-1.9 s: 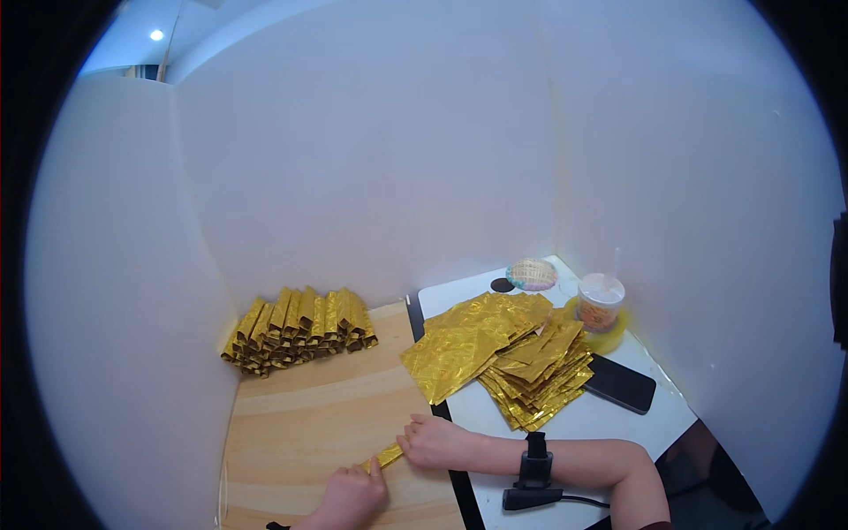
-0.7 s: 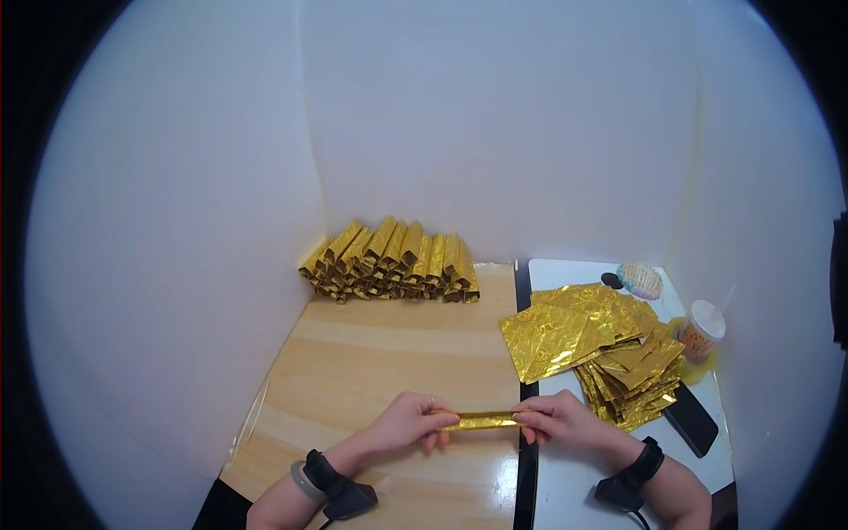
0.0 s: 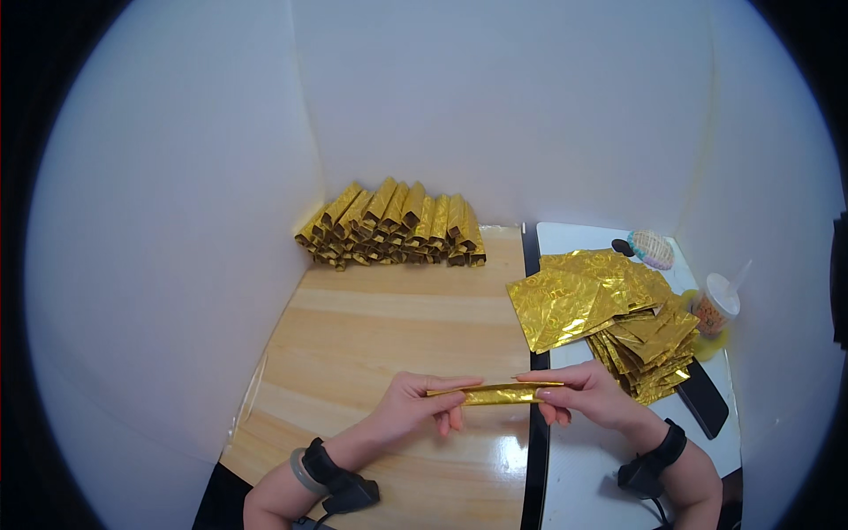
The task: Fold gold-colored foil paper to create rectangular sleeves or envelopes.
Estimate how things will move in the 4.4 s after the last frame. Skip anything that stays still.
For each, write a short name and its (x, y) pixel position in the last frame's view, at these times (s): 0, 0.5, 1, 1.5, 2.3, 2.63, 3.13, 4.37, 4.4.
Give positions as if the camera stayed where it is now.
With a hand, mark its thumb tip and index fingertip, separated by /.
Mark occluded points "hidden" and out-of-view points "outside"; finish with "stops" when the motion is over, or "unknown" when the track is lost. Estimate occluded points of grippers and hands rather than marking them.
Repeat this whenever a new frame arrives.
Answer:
folded gold foil sleeve: (496, 394) (499, 405) (496, 397) (483, 393) (502, 428) (497, 435) (499, 447) (478, 497) (478, 497)
left hand: (459, 396)/(477, 382) (459, 420)/(480, 411) (474, 419)/(494, 383) (430, 374)/(441, 380) (474, 420)/(472, 357) (474, 423)/(482, 393) (480, 438)/(488, 423) (491, 465)/(499, 459) (490, 465)/(498, 458)
right hand: (540, 389)/(516, 372) (554, 400)/(529, 405) (516, 411)/(510, 421) (508, 427)/(495, 418) (507, 437)/(512, 385) (521, 431)/(510, 394) (519, 439)/(521, 419) (521, 480)/(507, 472) (521, 479)/(507, 472)

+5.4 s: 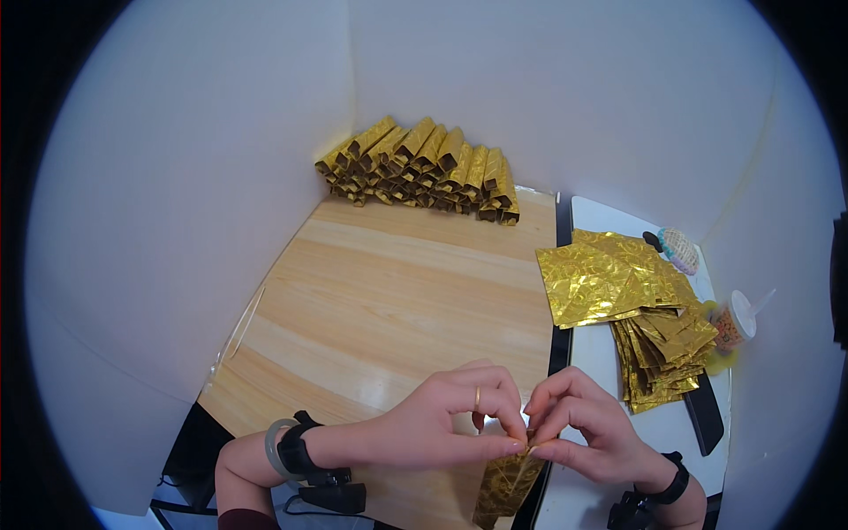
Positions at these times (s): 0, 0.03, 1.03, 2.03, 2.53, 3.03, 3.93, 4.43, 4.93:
folded gold foil sleeve: (506, 485) (506, 485) (535, 355) (530, 362) (536, 443) (507, 490) (506, 496) (501, 502) (504, 505)
left hand: (511, 453)/(516, 446) (512, 454)/(516, 447) (466, 348)/(463, 344) (426, 332)/(422, 315) (530, 465)/(554, 432) (523, 466)/(538, 457) (512, 475)/(529, 472) (512, 487)/(515, 482) (509, 486)/(508, 480)
right hand: (531, 458)/(534, 448) (530, 460)/(535, 450) (613, 356)/(626, 326) (594, 385)/(610, 369) (545, 451)/(548, 438) (552, 473)/(545, 460) (548, 480)/(541, 470) (543, 483)/(533, 474) (543, 482)/(532, 473)

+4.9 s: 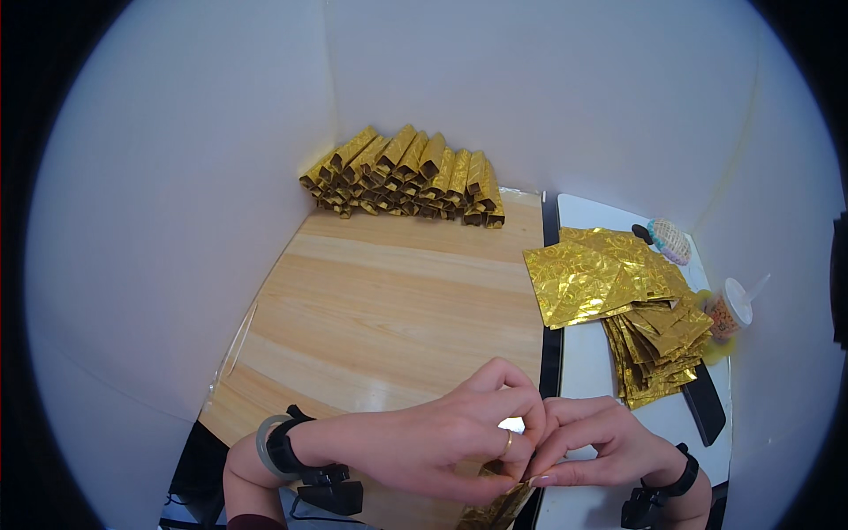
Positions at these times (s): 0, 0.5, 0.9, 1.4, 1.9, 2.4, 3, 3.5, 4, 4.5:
folded gold foil sleeve: (498, 509) (508, 507) (511, 508) (492, 486) (533, 401) (537, 396) (544, 393) (540, 395) (536, 392) (533, 397)
left hand: (502, 490)/(500, 484) (500, 491)/(493, 489) (503, 490)/(496, 488) (522, 443)/(525, 433) (526, 447)/(570, 386) (521, 437)/(556, 390) (518, 423)/(563, 385) (518, 443)/(560, 401) (517, 425)/(553, 381) (517, 430)/(557, 403)
right hand: (537, 485)/(525, 476) (533, 482)/(522, 473) (532, 479)/(521, 472) (538, 460)/(529, 451) (554, 416)/(552, 402) (562, 410)/(562, 398) (555, 420)/(563, 406) (568, 408)/(563, 395) (557, 407)/(551, 392) (559, 415)/(553, 403)

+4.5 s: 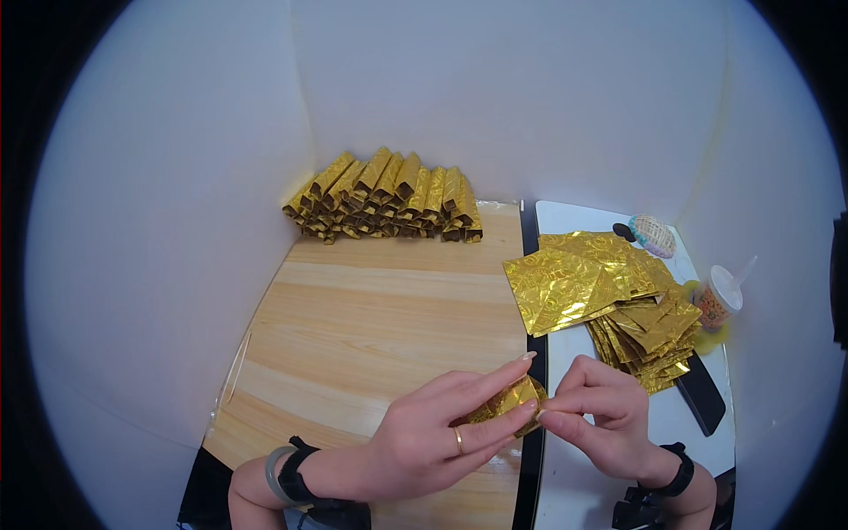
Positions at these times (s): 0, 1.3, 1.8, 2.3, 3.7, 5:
folded gold foil sleeve: (511, 405) (511, 401) (537, 392) (544, 391) (504, 429) (475, 469)
left hand: (500, 438)/(534, 410) (511, 448)/(538, 384) (501, 442)/(533, 383) (507, 451)/(527, 367) (481, 461)/(525, 404) (514, 416)/(523, 479)
right hand: (539, 421)/(532, 410) (549, 411)/(553, 395) (561, 404)/(563, 393) (579, 382)/(576, 364) (549, 445)/(550, 415) (535, 474)/(529, 454)

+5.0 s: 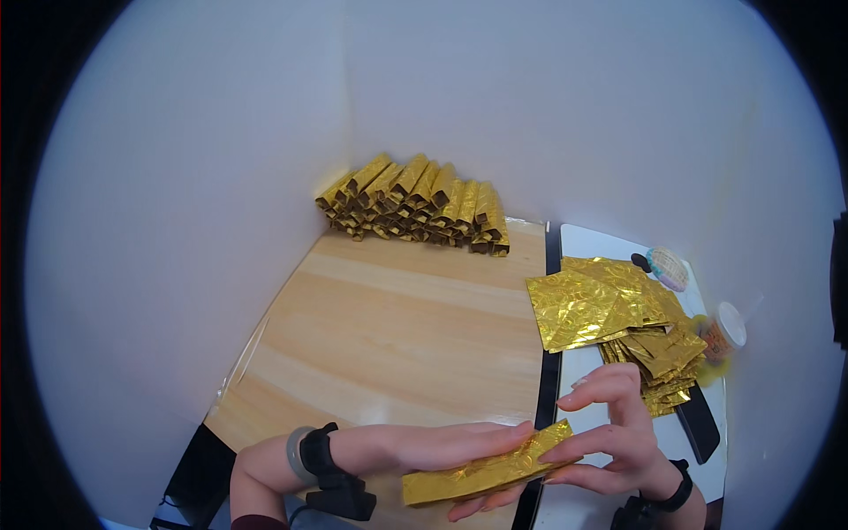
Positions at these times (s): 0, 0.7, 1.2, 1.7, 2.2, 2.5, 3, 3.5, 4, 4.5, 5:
folded gold foil sleeve: (488, 469) (493, 470) (501, 471) (525, 447) (525, 443) (535, 414) (547, 373) (546, 372) (534, 405) (529, 401) (537, 416)
left hand: (529, 421)/(529, 483) (539, 408)/(534, 471) (544, 423)/(533, 482) (505, 468)/(527, 456) (499, 452)/(525, 443) (486, 404)/(494, 391) (471, 360)/(467, 355) (462, 354)/(457, 349) (499, 418)/(529, 369) (503, 425)/(530, 365) (515, 443)/(535, 388)
right hand: (543, 478)/(542, 456) (534, 485)/(538, 458) (533, 480)/(540, 457) (552, 452)/(556, 443) (542, 451)/(542, 440) (577, 410)/(581, 404) (615, 367)/(618, 359) (613, 371)/(618, 357) (583, 401)/(590, 393) (558, 449)/(598, 423) (559, 447)/(582, 426)

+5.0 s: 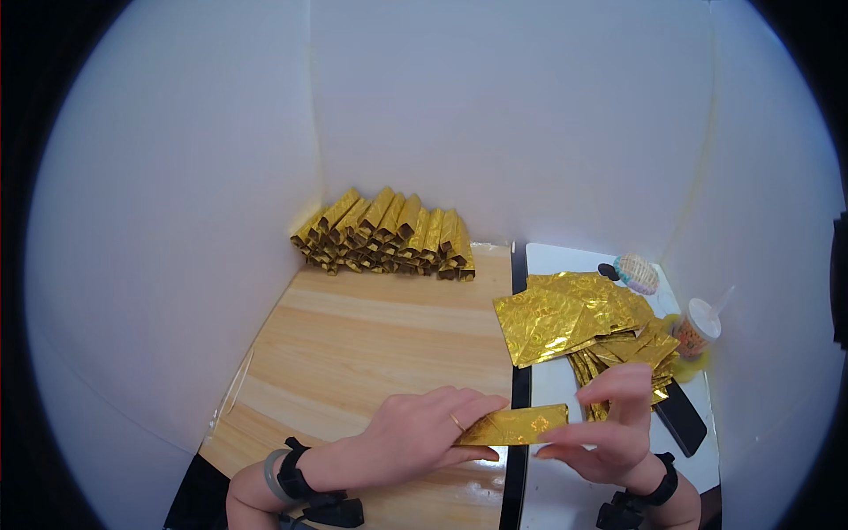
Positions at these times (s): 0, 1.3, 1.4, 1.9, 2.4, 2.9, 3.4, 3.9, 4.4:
folded gold foil sleeve: (504, 427) (511, 366) (511, 365) (438, 297) (341, 206) stops
flat gold foil sheet: (542, 325) (542, 325) (542, 325) (542, 325) (542, 325) (542, 325) (538, 323) (545, 331) (506, 342)
left hand: (488, 454)/(501, 401) (467, 411)/(473, 358) (467, 407)/(473, 357) (411, 321)/(405, 298) (342, 229)/(331, 203) (328, 253)/(324, 229) (344, 272)/(350, 256) (428, 352)/(437, 350) (436, 346)/(440, 323)
right hand: (529, 454)/(545, 432) (564, 367)/(568, 364) (563, 367)/(566, 363) (558, 352)/(557, 335) (526, 372)/(523, 359) (524, 380)/(522, 366) (526, 379)/(532, 350) (537, 372)/(545, 361) (525, 374)/(511, 353)

